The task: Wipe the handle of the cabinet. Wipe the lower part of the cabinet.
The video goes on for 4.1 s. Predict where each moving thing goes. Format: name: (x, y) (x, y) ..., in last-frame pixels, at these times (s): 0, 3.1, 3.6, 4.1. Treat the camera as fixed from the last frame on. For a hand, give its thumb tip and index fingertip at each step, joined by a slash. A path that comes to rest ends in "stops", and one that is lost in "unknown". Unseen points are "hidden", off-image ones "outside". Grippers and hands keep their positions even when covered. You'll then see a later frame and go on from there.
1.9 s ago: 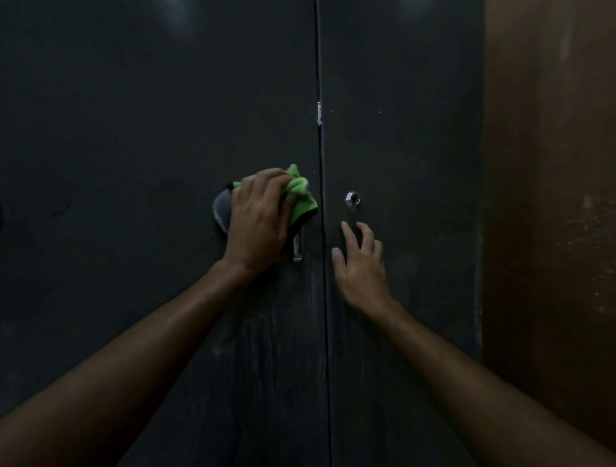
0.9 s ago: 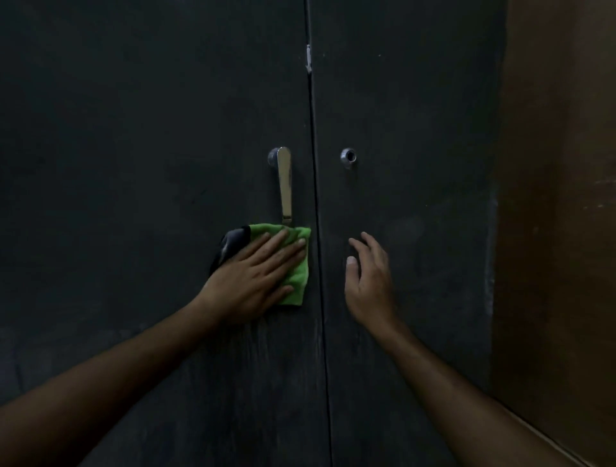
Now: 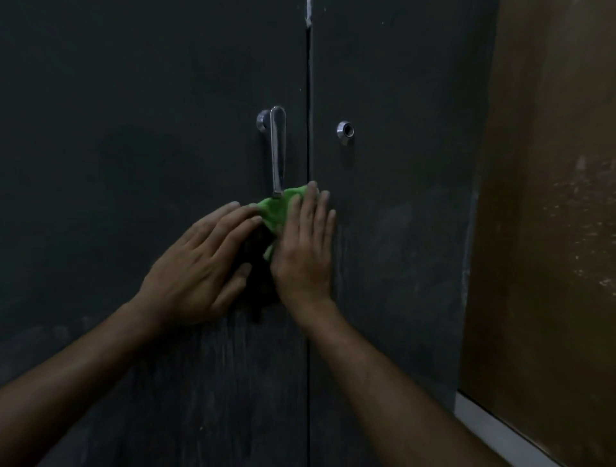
green and grey cleaning cloth: (281, 226) (444, 175) (425, 234) (444, 269)
left hand: (248, 261)/(252, 212) (325, 254)/(321, 206) (333, 253)/(329, 204) (334, 251)/(332, 203)
right hand: (290, 231)/(304, 198) (439, 180)/(459, 163) (417, 239)/(430, 211) (441, 273)/(457, 247)

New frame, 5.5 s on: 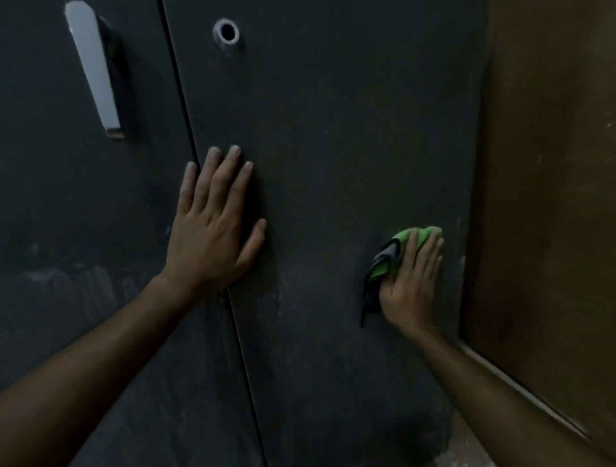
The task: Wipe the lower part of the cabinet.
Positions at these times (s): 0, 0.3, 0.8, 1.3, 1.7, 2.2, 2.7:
green and grey cleaning cloth: (397, 258) (396, 260) (422, 288) (413, 239) (404, 244) (414, 287) (431, 342)
left hand: (260, 216)/(239, 159) (277, 252)/(260, 203) (280, 268)/(263, 219) (264, 284)/(261, 238) (272, 306)/(263, 259) (318, 340)/(307, 293) (320, 344)/(310, 298)
right hand: (389, 271)/(417, 237) (391, 265)/(421, 234) (422, 292)/(451, 267) (410, 248)/(445, 230) (402, 252)/(436, 237) (413, 291)/(440, 265) (431, 346)/(451, 331)

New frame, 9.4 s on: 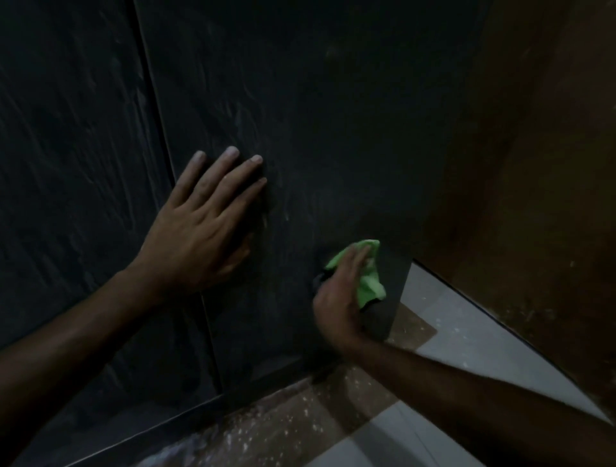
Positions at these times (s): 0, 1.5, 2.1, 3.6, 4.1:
green and grey cleaning cloth: (356, 274) (310, 200) (355, 52) (246, 189) (308, 227)
left hand: (252, 227)/(252, 168) (224, 173)/(211, 97) (202, 165)/(186, 82) (143, 219)/(139, 156) (158, 238)/(161, 170)
right hand: (331, 276)/(352, 244) (291, 222)/(292, 177) (329, 30)/(372, 0) (225, 211)/(213, 168) (288, 220)/(313, 188)

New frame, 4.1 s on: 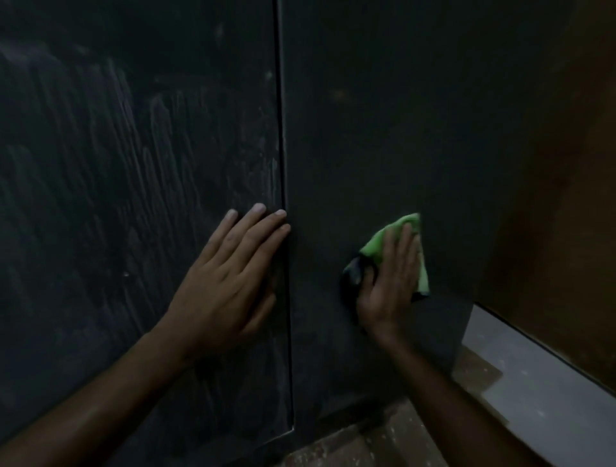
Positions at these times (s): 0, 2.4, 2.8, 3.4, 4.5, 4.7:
green and grey cleaning cloth: (387, 265) hidden hidden (326, 424) (284, 215) (255, 120)
left hand: (272, 277)/(279, 219) (269, 290)/(281, 232) (270, 293)/(282, 233) (270, 299)/(283, 235) (185, 235)/(163, 162) (170, 203)/(134, 128)

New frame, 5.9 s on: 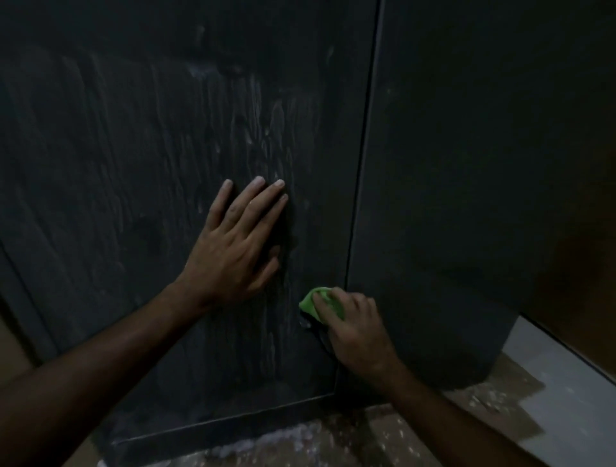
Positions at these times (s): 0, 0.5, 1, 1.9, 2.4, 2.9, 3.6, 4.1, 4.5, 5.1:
green and grey cleaning cloth: (321, 308) (320, 349) (312, 341) (283, 434) (288, 423) (282, 389) (273, 335) (296, 241) (305, 190) (303, 56)
left hand: (275, 242)/(275, 187) (277, 263)/(280, 213) (275, 281)/(284, 233) (277, 282)/(286, 235) (275, 283)/(285, 235) (274, 284)/(284, 234) (236, 239)/(242, 197) (230, 203)/(219, 150) (219, 146)/(197, 86) (192, 137)/(175, 76)
right hand: (330, 321)/(318, 295) (330, 359)/(322, 328) (318, 362)/(316, 333) (291, 401)/(294, 412) (298, 407)/(306, 408) (294, 359)/(300, 364) (288, 349)/(275, 327) (313, 245)/(299, 224) (321, 201)/(307, 170) (295, 56)/(320, 23)

